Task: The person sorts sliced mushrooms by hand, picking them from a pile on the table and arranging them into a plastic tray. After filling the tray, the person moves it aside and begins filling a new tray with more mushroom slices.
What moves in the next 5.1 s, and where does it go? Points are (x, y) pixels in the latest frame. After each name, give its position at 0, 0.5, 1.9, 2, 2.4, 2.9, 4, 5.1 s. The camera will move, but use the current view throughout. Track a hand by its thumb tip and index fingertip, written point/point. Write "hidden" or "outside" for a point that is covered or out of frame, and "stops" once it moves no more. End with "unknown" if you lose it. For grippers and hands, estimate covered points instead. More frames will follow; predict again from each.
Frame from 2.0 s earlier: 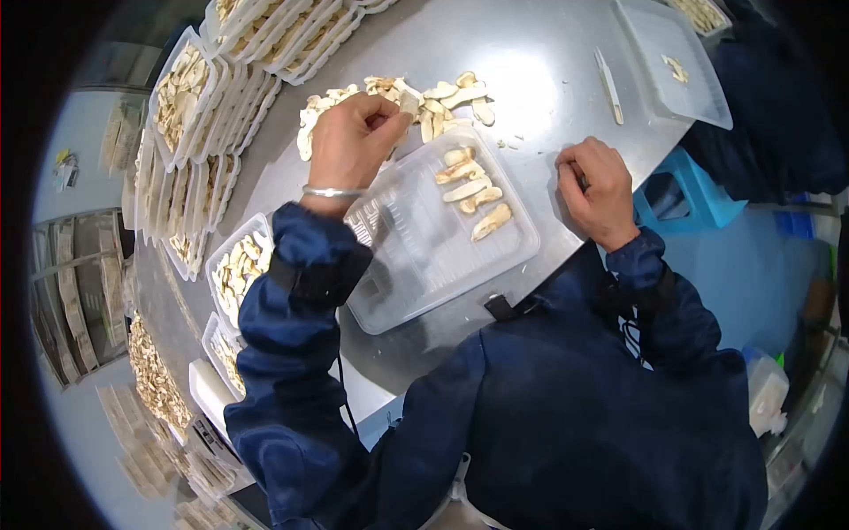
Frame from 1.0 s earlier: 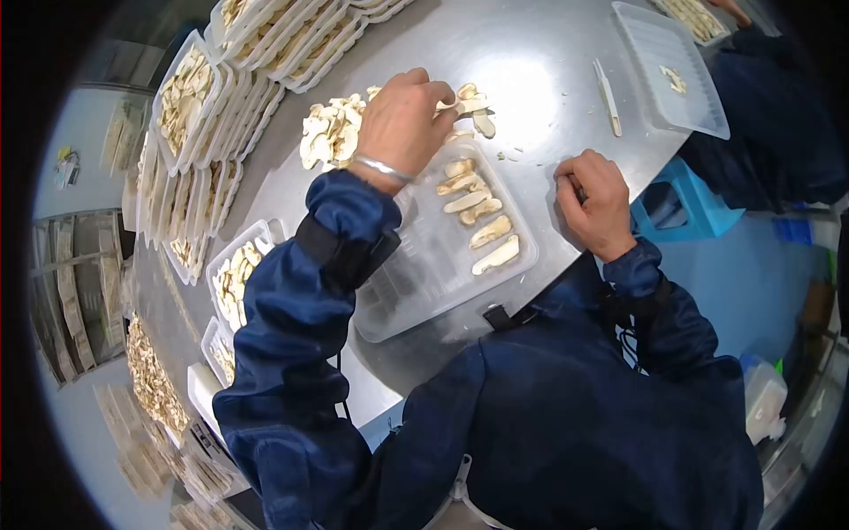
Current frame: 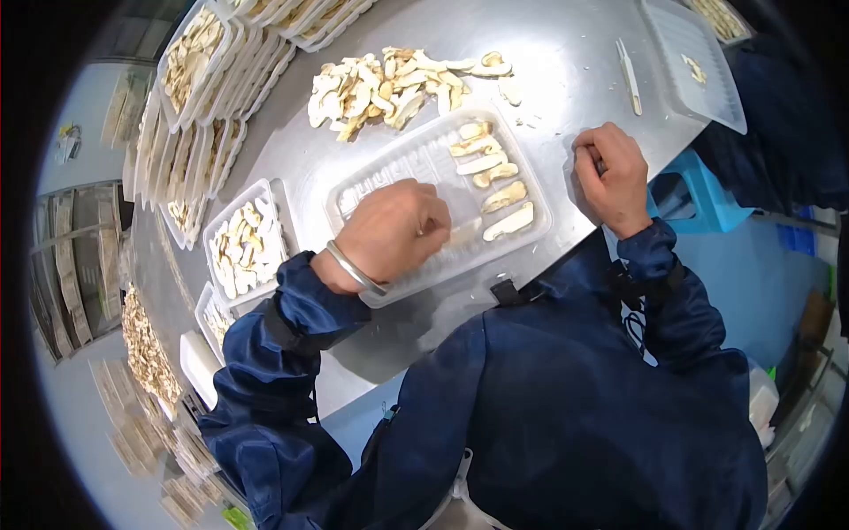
long curved white mushroom slice: (462, 235) (460, 263) stops
short brown-capped mushroom slice: hidden hidden (454, 202) (456, 200) (456, 199) (480, 235) (472, 249) (472, 249)
left hand: (438, 229)/(437, 229) (439, 209)/(439, 199) (445, 221)/(436, 204) (448, 215)/(441, 198) (447, 208)/(442, 196) (461, 248)/(468, 229) (440, 105)/(430, 100) (460, 220)/(464, 213)

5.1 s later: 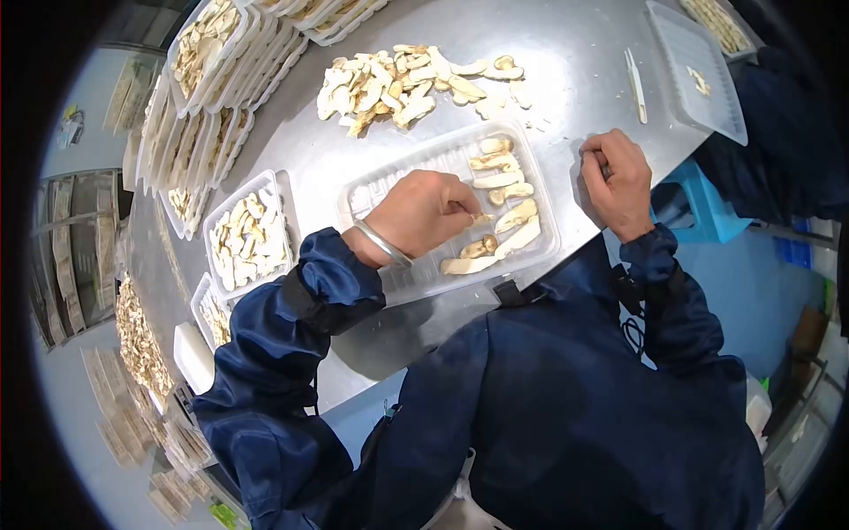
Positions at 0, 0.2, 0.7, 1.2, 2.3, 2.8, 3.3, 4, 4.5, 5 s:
cream mushroom slice: hidden hidden (416, 107) (449, 152) (470, 211) stops
broad white mushroom slice: hidden hidden hidden hidden hidden (454, 171) (461, 194) stops
left hand: (468, 219)/(472, 212) (472, 222)/(472, 217) (404, 115)/(398, 103) (428, 156)/(424, 153) (486, 108)/(498, 97) (446, 160)/(444, 157) (449, 164)/(449, 157) (459, 125)/(453, 118) (445, 169)/(439, 159) (447, 177)/(441, 165)

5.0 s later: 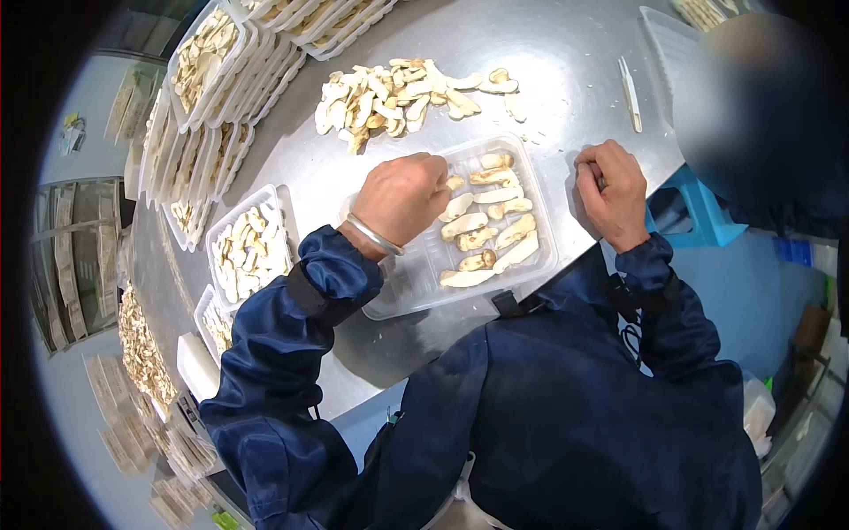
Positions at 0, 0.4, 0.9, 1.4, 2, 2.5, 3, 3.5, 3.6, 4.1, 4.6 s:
yellowish oval mushroom slice: (462, 102) (462, 102) (468, 104) (459, 167) stops
smooth white mushroom slice: hidden hidden hidden hidden hidden hidden (421, 158) (421, 187) (423, 188) (414, 186) (414, 186)
left hand: (444, 192)/(438, 180) (439, 167)/(443, 158) (451, 97)/(457, 88) (437, 168)/(433, 167) (444, 177)/(437, 173) (443, 107)/(457, 98) (405, 158)/(409, 150) (409, 185)/(413, 179) (410, 183)/(414, 177) (376, 129)/(371, 114) (356, 152)/(350, 145)

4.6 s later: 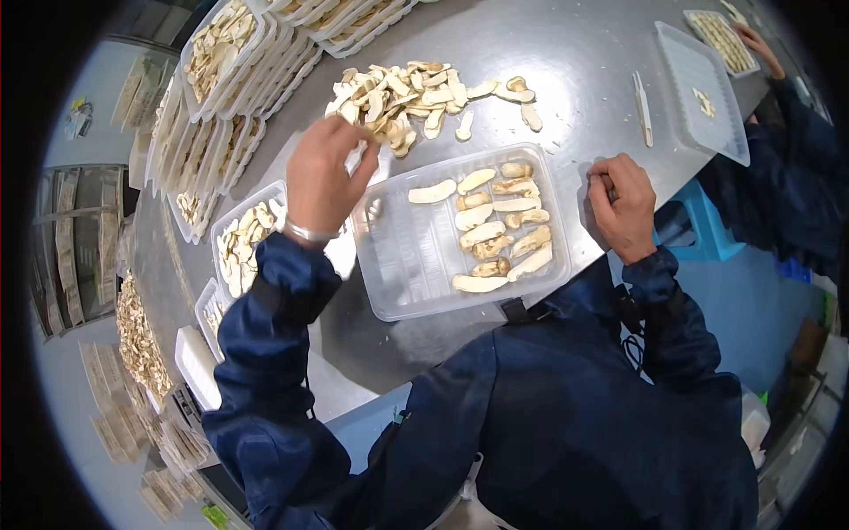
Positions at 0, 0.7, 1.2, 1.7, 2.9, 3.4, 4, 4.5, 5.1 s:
curved white mushroom slice: hidden hidden hidden hidden (398, 125) (393, 169) (445, 224) stops
left hand: (373, 152)/(368, 145) (417, 237)/(407, 213) (421, 221)/(415, 209) (430, 220)/(425, 208) (407, 139)/(383, 150) (372, 179)/(366, 179) (412, 208)/(401, 207) (378, 113)/(362, 111) (368, 102)/(358, 103)

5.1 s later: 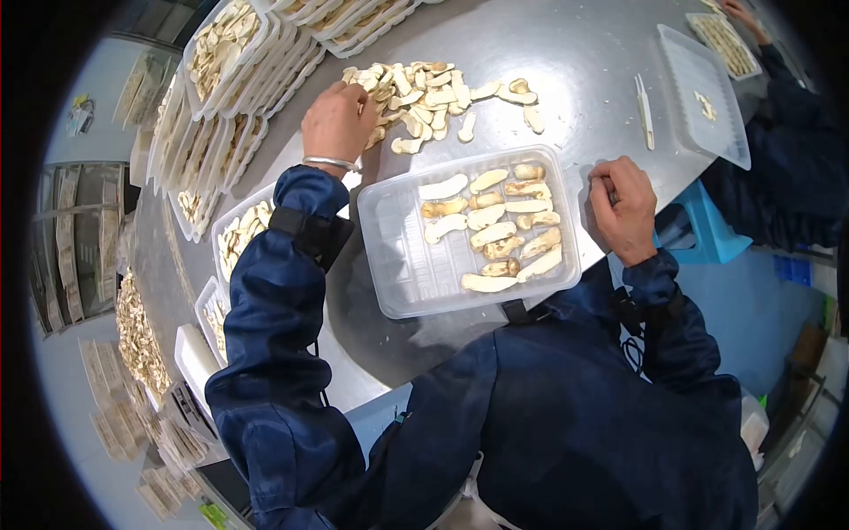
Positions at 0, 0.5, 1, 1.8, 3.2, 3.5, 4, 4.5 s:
tan mushroom slice: hidden hidden hidden (389, 118) (454, 260) stops
short cream mushroom slice: hidden hidden hidden hidden (370, 139) (384, 166) (449, 280) (446, 280)
left hand: (370, 103)/(361, 104) (429, 251)/(431, 252) (414, 232)/(410, 231) (388, 123)/(385, 114) (366, 148)/(358, 139) (365, 181)/(365, 174) (430, 293)/(424, 293) (434, 132)/(433, 125)

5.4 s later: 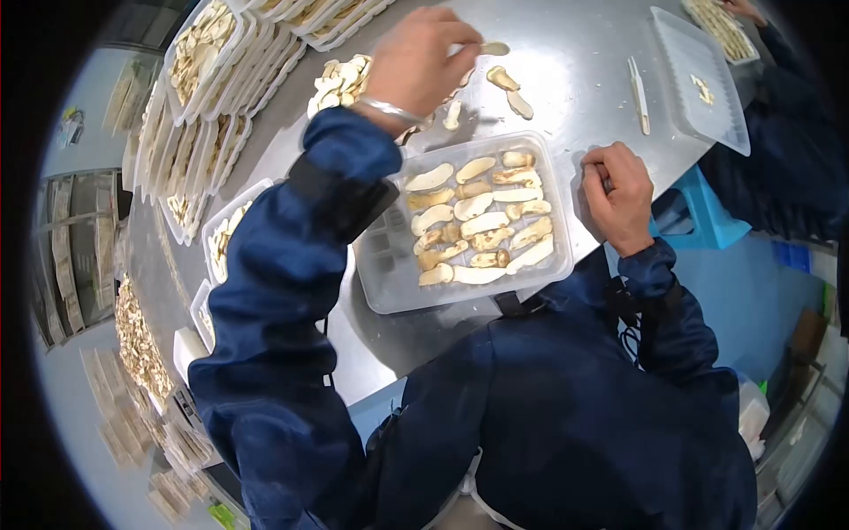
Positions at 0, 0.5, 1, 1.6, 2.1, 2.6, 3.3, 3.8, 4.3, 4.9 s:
arched pale mushroom slice: (487, 49) (385, 188) stops
stubby cream mushroom slice: hidden hidden (351, 117) (346, 124) (380, 216) stops
small pale mushroom slice: hidden hidden hidden hidden hidden hidden hidden (343, 103) (390, 227) (388, 228)
left hand: (473, 48)/(472, 38) (367, 191)/(375, 179) (324, 145)/(322, 137) (332, 136)/(329, 136) (363, 217)/(363, 215) (351, 192)/(348, 187) (363, 110)/(349, 108) (330, 117)/(324, 116) (369, 229)/(362, 225) (386, 111)/(376, 106)

